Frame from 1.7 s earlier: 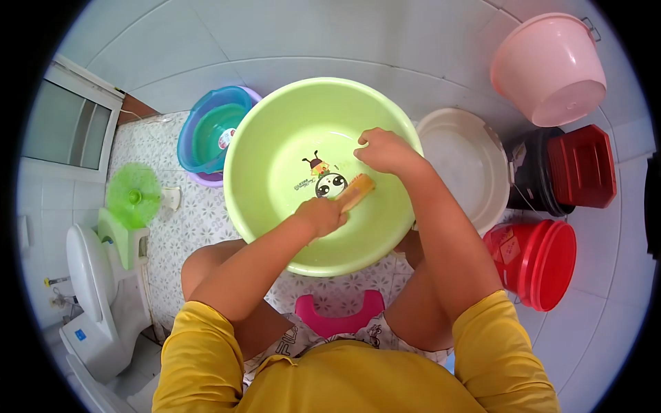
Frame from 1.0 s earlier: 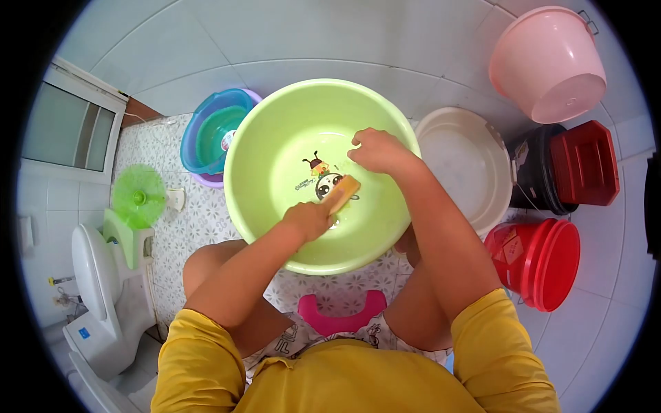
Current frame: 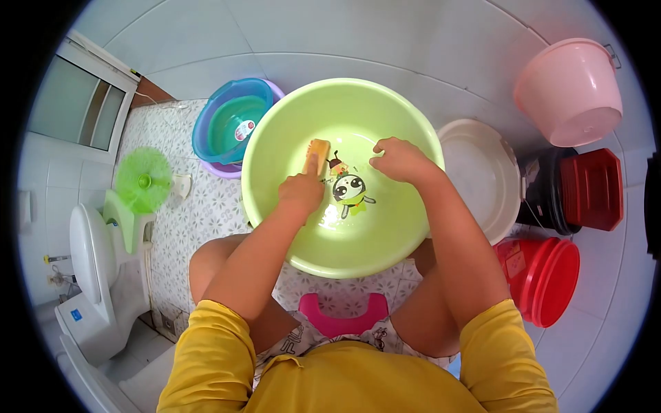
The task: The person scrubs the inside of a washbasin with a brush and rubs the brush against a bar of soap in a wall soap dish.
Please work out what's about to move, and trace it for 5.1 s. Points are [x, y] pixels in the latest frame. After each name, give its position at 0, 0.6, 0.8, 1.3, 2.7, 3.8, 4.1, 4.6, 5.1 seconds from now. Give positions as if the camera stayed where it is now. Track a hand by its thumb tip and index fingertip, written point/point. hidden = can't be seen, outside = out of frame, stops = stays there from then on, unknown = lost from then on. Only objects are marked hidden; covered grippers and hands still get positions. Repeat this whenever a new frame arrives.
wooden scrub brush with red and white bristles: [312, 170] [313, 171] [308, 191] [348, 187] [348, 166] [378, 203] [355, 197] [358, 200] [371, 203]
left hand: [320, 186]/[311, 154] [323, 196]/[307, 166] [323, 200]/[305, 181] [345, 209]/[357, 174] [349, 188]/[352, 149] [368, 227]/[387, 198] [345, 221]/[365, 194] [334, 218]/[364, 196] [356, 225]/[381, 203]
right hand: [375, 161]/[380, 156] [371, 161]/[378, 156] [373, 161]/[379, 156] [376, 162]/[379, 157] [392, 158]/[393, 150] [387, 161]/[391, 153] [385, 163]/[390, 153] [378, 164]/[384, 154] [390, 163]/[390, 160]

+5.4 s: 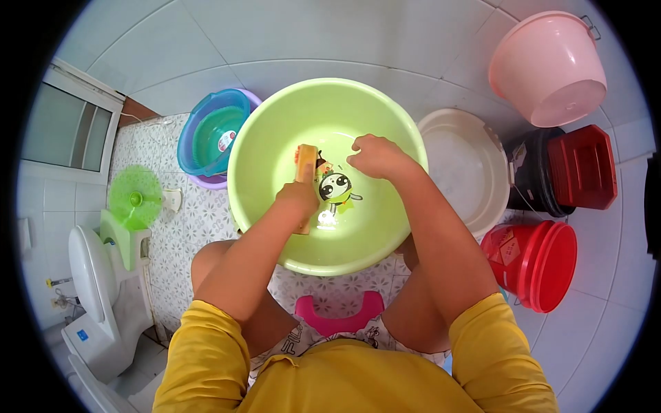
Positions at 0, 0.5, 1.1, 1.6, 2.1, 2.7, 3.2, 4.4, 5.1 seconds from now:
wooden scrub brush with red and white bristles: [304, 183] [338, 195] [348, 183] [331, 167] [355, 199] [327, 159] [316, 170] [314, 165] [334, 181]
left hand: [312, 201]/[304, 161] [337, 221]/[347, 181] [347, 203]/[355, 164] [334, 193]/[342, 159] [345, 226]/[367, 194] [330, 186]/[335, 149] [328, 181]/[307, 146] [320, 186]/[320, 151] [332, 201]/[343, 174]
right hand: [360, 161]/[361, 156] [359, 154]/[360, 150] [376, 129]/[374, 117] [371, 150]/[371, 146] [371, 151]/[370, 146] [371, 147]/[373, 145] [373, 142]/[374, 136] [373, 143]/[381, 124] [367, 147]/[370, 140]

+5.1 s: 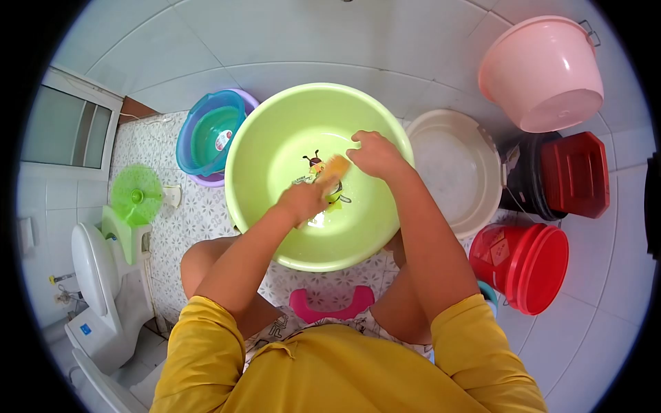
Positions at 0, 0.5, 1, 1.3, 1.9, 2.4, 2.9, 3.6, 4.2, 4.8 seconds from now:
wooden scrub brush with red and white bristles: [323, 184] [310, 169] [313, 183] [313, 185] [295, 188] [286, 194] [283, 183] [293, 176] [302, 202] [286, 218]
left hand: [321, 203]/[332, 177] [312, 192]/[313, 160] [316, 208]/[320, 182] [321, 202]/[316, 175] [303, 200]/[299, 172] [296, 200]/[283, 177] [293, 191]/[280, 165] [299, 190]/[293, 160] [292, 222]/[314, 198] [274, 235]/[298, 220]
right hand: [354, 153]/[358, 145] [345, 158]/[352, 146] [343, 159]/[352, 148] [343, 159]/[350, 154] [340, 160]/[347, 151] stops

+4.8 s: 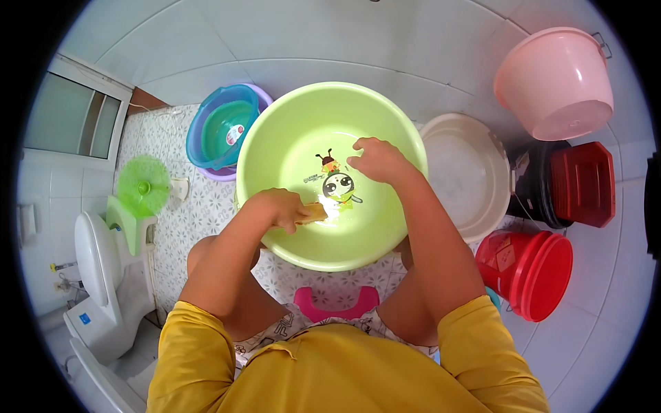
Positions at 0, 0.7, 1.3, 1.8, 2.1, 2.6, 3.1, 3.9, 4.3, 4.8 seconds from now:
wooden scrub brush with red and white bristles: [297, 215] [299, 204] [295, 196] [288, 211] [315, 197] [322, 185] [324, 183] [292, 185] [295, 192] [346, 201]
left hand: [284, 232]/[309, 218] [285, 224]/[307, 205] [294, 217]/[304, 195] [288, 227]/[288, 211] [316, 216]/[315, 183] [324, 205]/[328, 174] [326, 200]/[329, 168] [300, 190]/[290, 170] [305, 200]/[293, 178] [351, 215]/[359, 187]
right hand: [352, 161]/[360, 154] [350, 163]/[357, 151] [349, 162]/[356, 154] [349, 164]/[355, 152] [348, 165]/[353, 152] [350, 164]/[355, 152] [362, 159]/[362, 148] [366, 159]/[367, 155] [363, 160]/[364, 155] [353, 166]/[356, 154]

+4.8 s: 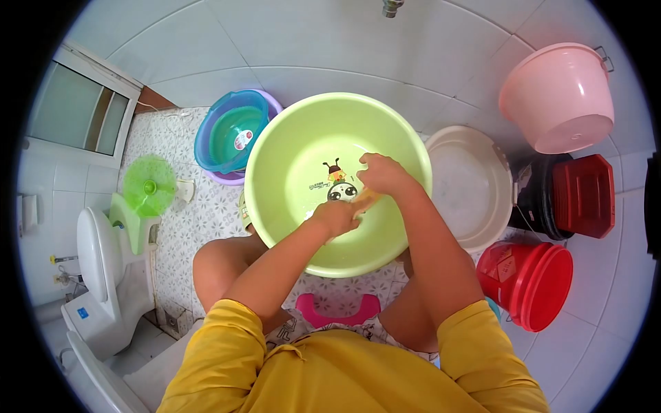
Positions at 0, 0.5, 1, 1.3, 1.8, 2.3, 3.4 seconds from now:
wooden scrub brush with red and white bristles: [352, 210] [336, 174] [326, 200] [311, 216] hidden hidden [198, 68]
left hand: [357, 223]/[365, 196] [342, 188]/[343, 157] [328, 215]/[337, 180] [311, 229]/[327, 197] unknown
right hand: [361, 176]/[364, 164] [369, 172]/[372, 163] [382, 147]/[379, 136] [362, 164]/[363, 153] [405, 120]/[414, 49] [383, 38]/outside [392, 198]/[391, 175]

